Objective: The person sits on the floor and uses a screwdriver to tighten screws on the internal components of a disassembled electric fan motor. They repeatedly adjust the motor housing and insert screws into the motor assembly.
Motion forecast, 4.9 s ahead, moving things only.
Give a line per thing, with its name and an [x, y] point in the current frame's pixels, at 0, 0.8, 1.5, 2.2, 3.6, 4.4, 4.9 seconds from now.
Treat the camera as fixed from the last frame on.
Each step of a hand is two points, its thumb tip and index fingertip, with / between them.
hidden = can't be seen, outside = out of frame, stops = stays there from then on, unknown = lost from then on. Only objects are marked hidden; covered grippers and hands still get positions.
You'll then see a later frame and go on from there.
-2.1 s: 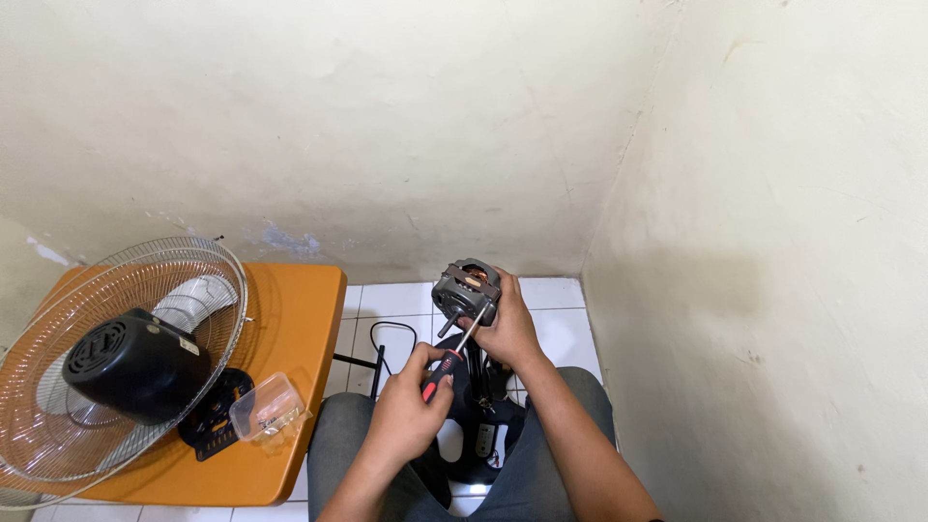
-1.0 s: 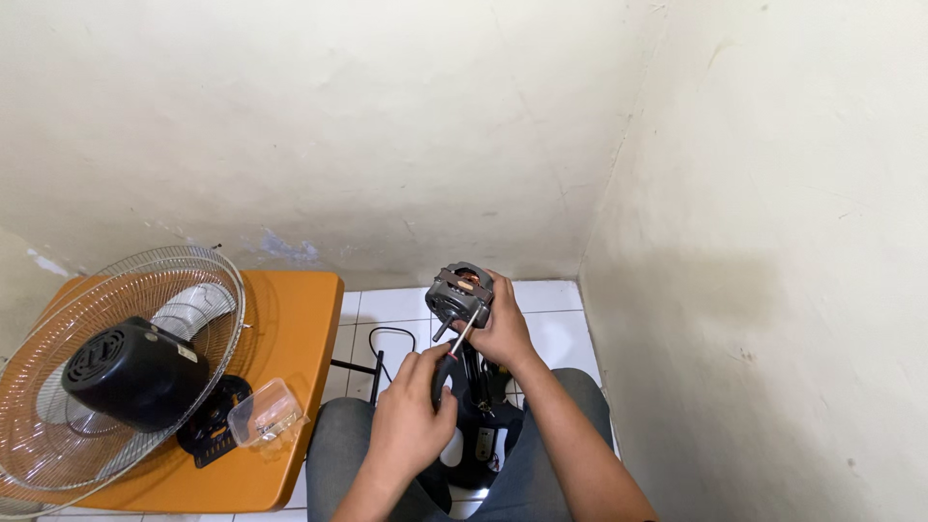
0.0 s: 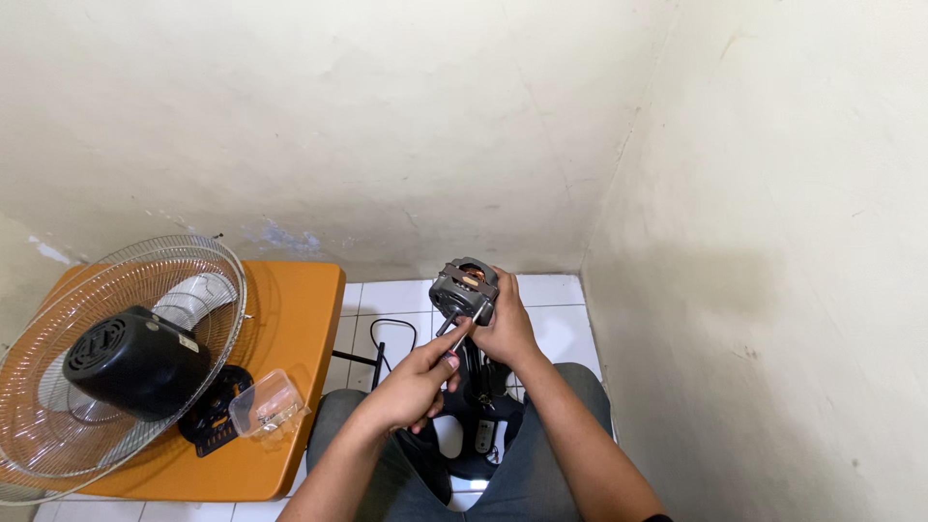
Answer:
red and black screwdriver: [451, 352] [442, 363] [412, 361] [442, 314] [424, 300] [427, 307] [421, 296]
fan motor on stand: [464, 290] [457, 298] [455, 302] [459, 299] [443, 298] [454, 298] [451, 294]
left hand: [455, 361]/[466, 321] [445, 385]/[443, 356] [431, 368]/[430, 364] [486, 337]/[434, 294] [465, 327]/[429, 284] [478, 323]/[432, 299] [461, 321]/[431, 282]
right hand: [459, 319]/[491, 266] [461, 332]/[475, 271] [452, 284]/[458, 259] [440, 266]/[442, 283] [446, 273]/[441, 271] [460, 258]/[446, 266] [467, 268]/[455, 258]

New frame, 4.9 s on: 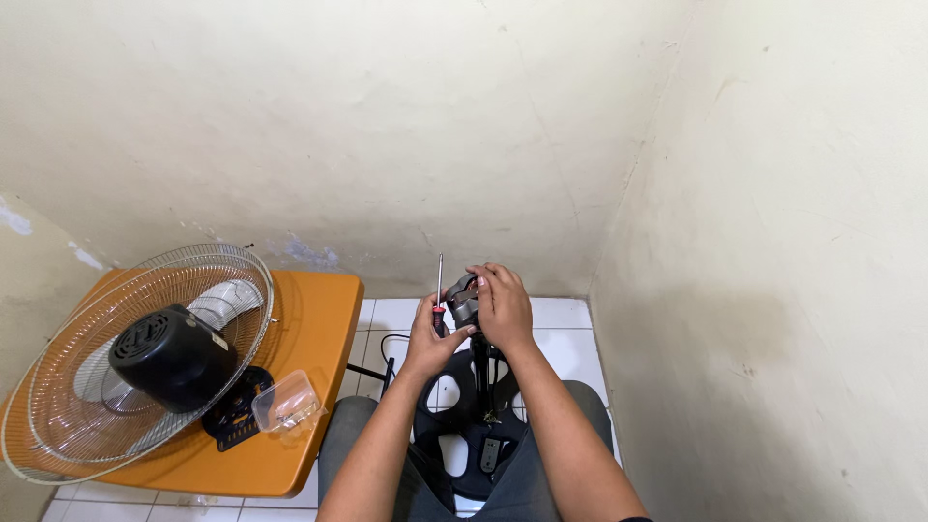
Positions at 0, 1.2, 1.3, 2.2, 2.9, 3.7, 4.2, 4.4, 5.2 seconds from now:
red and black screwdriver: [438, 304] [431, 316] [438, 303] [457, 300] [454, 305] [451, 294] [411, 335] [346, 396] [327, 426]
fan motor on stand: [467, 303] [479, 307] [480, 307] [488, 301] [487, 304] [485, 304] [487, 306] [471, 326] [471, 326]
clear plastic screw container: [286, 403] [286, 403] [286, 403] [286, 403] [286, 403] [286, 403] [286, 403] [286, 403] [319, 399]
left hand: [475, 330]/[448, 292] [453, 316]/[448, 311] [459, 309]/[453, 290] [474, 302]/[473, 287] [474, 308]/[453, 281] [470, 301]/[460, 274] [428, 338]/[427, 330] [362, 395]/[362, 387] [331, 434]/[323, 416]
right hand: [483, 279]/[472, 269] [489, 273]/[477, 267] [487, 273]/[474, 267] [504, 259]/[487, 269] [504, 264]/[494, 274] [514, 273]/[502, 276] [520, 265]/[508, 268] [541, 284]/[535, 281] [366, 418]/[348, 399]

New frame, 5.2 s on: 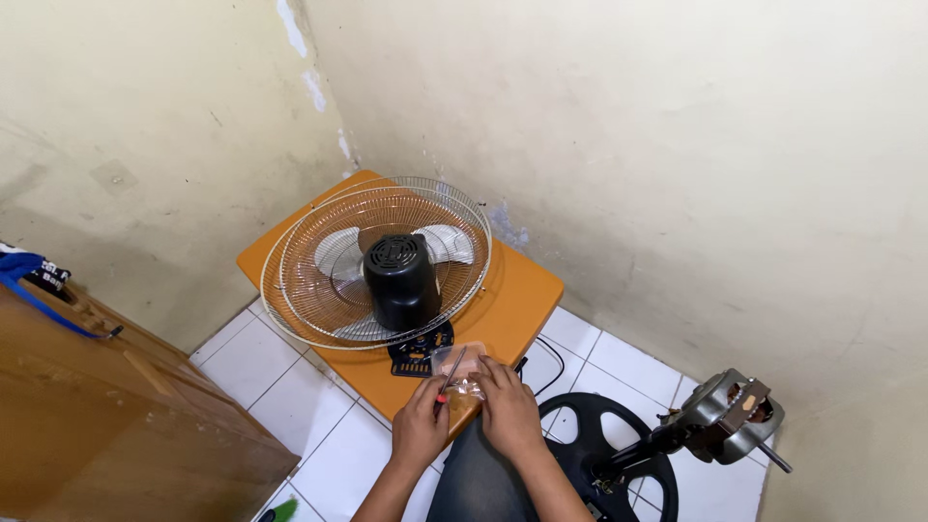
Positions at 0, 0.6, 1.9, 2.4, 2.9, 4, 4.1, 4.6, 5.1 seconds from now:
red and black screwdriver: [445, 390] [422, 382] [412, 391] [406, 390] [405, 391] [400, 390] [400, 390] [396, 380] [382, 373]
clear plastic screw container: [461, 368] [439, 355] [416, 358] [413, 358] [415, 358] [414, 357] [412, 358] [405, 347] [403, 345]
left hand: [447, 400]/[444, 379] [424, 386]/[422, 373] [406, 390]/[410, 381] [402, 387]/[407, 383] [401, 388]/[403, 383] [399, 388]/[399, 383] [398, 390]/[397, 383] [400, 379]/[394, 369] [402, 368]/[394, 353]
right hand: [486, 399]/[474, 373] [466, 385]/[457, 359] [437, 370]/[430, 357] [434, 370]/[419, 360] [436, 375]/[431, 356] [436, 372]/[429, 349] [432, 369]/[429, 352] [428, 345]/[424, 337] [408, 358]/[400, 343]

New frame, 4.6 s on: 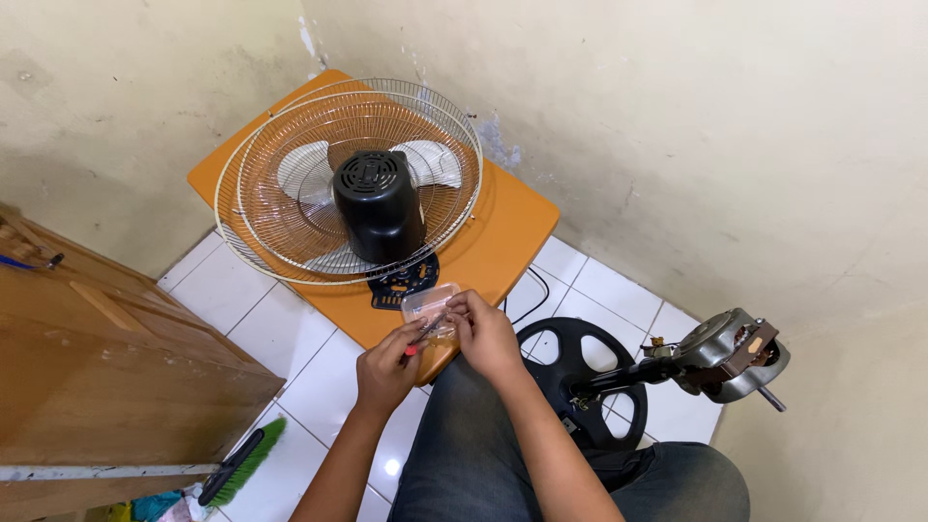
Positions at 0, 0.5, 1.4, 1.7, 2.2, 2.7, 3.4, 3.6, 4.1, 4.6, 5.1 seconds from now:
red and black screwdriver: [416, 344] [404, 334] [379, 324] [380, 323] [376, 320] [380, 314] [556, 347] [632, 388] [677, 417] [681, 427] [689, 442]
clear plastic screw container: [432, 313] [431, 311] [411, 320] [409, 320] [410, 324] [431, 328] [488, 361] stops
small metal screw: hidden hidden hidden hidden hidden [447, 306] [584, 366] [653, 389] [691, 416] [684, 424] [684, 428]
left hand: [421, 343]/[417, 333] [425, 333]/[419, 317] [400, 322]/[401, 317] [403, 321]/[403, 318] [398, 318]/[399, 317] [402, 312]/[404, 310] [576, 358]/[575, 349] [648, 400]/[652, 386] [706, 439]/[703, 425] [704, 444]/[719, 424] [696, 439]/[719, 433]
right hand: [455, 315]/[452, 306] [432, 325]/[427, 307] [422, 321]/[424, 319] [422, 325]/[424, 322] [415, 330]/[415, 319] [447, 309]/[440, 301] [590, 374]/[586, 360] [664, 402]/[655, 385] [700, 426]/[694, 408] [695, 432]/[686, 420] [697, 434]/[688, 420]

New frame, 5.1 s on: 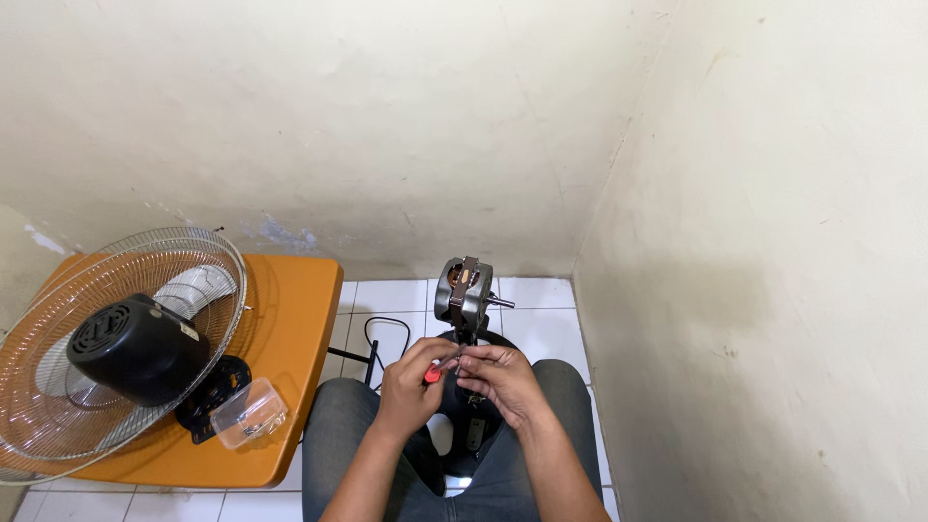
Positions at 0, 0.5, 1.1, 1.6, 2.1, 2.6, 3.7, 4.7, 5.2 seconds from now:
red and black screwdriver: [438, 370] [434, 294] [432, 307] [431, 307] [431, 302] [410, 304] [510, 341] [492, 300] [491, 298]
small metal screw: [458, 360] [480, 312] [483, 299] [480, 298] [470, 305] hidden hidden hidden hidden
left hand: [444, 364]/[451, 350] [451, 298]/[453, 268] [454, 303]/[453, 294] [453, 304]/[451, 289] [452, 299]/[452, 292] [434, 294]/[436, 294] [412, 283]/[419, 283] [447, 311]/[442, 300] [449, 306]/[449, 295]
right hand: [466, 358]/[460, 352] [487, 317]/[486, 306] [487, 305]/[488, 296] [485, 303]/[489, 292] [467, 320]/[475, 307] [472, 321]/[484, 315] [478, 333]/[489, 359] [472, 302]/[473, 279] [472, 301]/[473, 282]

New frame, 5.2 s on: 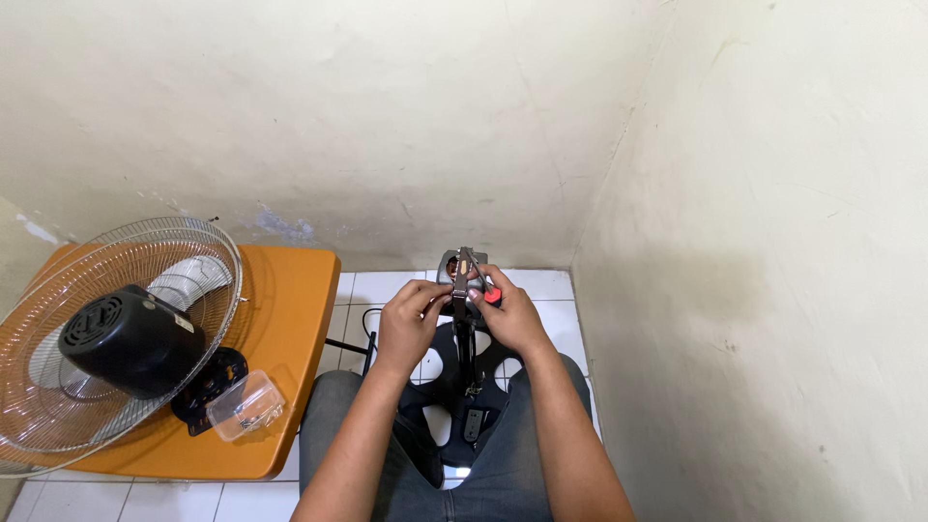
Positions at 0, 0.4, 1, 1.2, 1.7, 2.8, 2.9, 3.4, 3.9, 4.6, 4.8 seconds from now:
red and black screwdriver: [490, 290] [490, 290] [491, 289] [491, 289] [492, 290] [500, 303] [507, 305] [525, 317] stops
right hand: [470, 292]/[472, 273] [471, 292]/[472, 273] [471, 292]/[472, 275] [471, 291]/[472, 275] [470, 290]/[472, 272] [481, 309]/[494, 278] [497, 313]/[506, 294] [525, 320]/[526, 317] [522, 319]/[523, 314] [534, 330]/[538, 300] [536, 324]/[538, 308]

